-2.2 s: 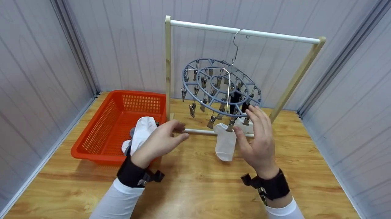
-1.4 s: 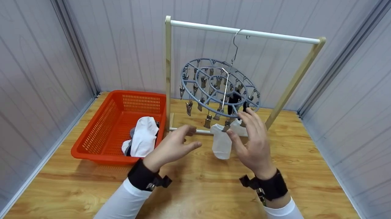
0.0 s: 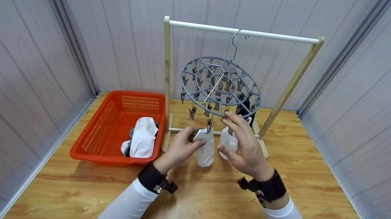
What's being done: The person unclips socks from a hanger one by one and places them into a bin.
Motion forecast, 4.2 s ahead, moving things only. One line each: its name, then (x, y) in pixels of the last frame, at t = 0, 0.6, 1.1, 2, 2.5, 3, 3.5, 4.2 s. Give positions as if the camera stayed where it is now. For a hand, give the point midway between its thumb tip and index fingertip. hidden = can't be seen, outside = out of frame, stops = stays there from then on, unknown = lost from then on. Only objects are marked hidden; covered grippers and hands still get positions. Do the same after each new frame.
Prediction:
white sock: (205, 148) (205, 149) (207, 155) (209, 156) (210, 157) (208, 158) (200, 157) (180, 139)
left hand: (202, 135) (202, 140) (206, 141) (209, 142) (210, 143) (210, 146) (202, 145) (179, 126)

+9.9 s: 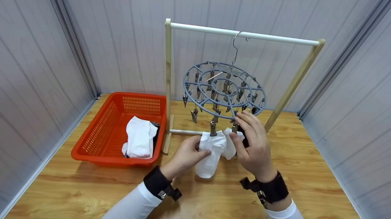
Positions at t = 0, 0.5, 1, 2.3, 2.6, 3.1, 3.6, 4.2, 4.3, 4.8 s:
white sock: (210, 155) (212, 159) (215, 162) (214, 163) (214, 164) (206, 168) (192, 159) (173, 141) (170, 139) (152, 131)
left hand: (208, 148) (211, 151) (215, 154) (213, 157) (214, 157) (209, 159) (195, 148) (176, 130) (172, 128) (153, 120)
right hand: (231, 125) (226, 129) (223, 127) (221, 129) (221, 129) (223, 130) (224, 128) stops

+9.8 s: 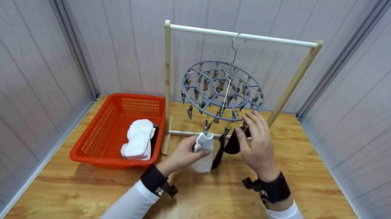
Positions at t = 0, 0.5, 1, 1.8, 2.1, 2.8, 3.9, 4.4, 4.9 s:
white sock: (203, 153) (202, 156) (206, 152) (210, 155) (209, 157) (214, 164) (212, 163) (210, 162) (209, 161)
left hand: (207, 146) (204, 151) (204, 154) (210, 151) (208, 151) (216, 152) (215, 155) (213, 158) (211, 157)
right hand: (239, 121) (239, 124) (227, 131) (227, 131) (225, 131) (221, 132) (222, 130) stops

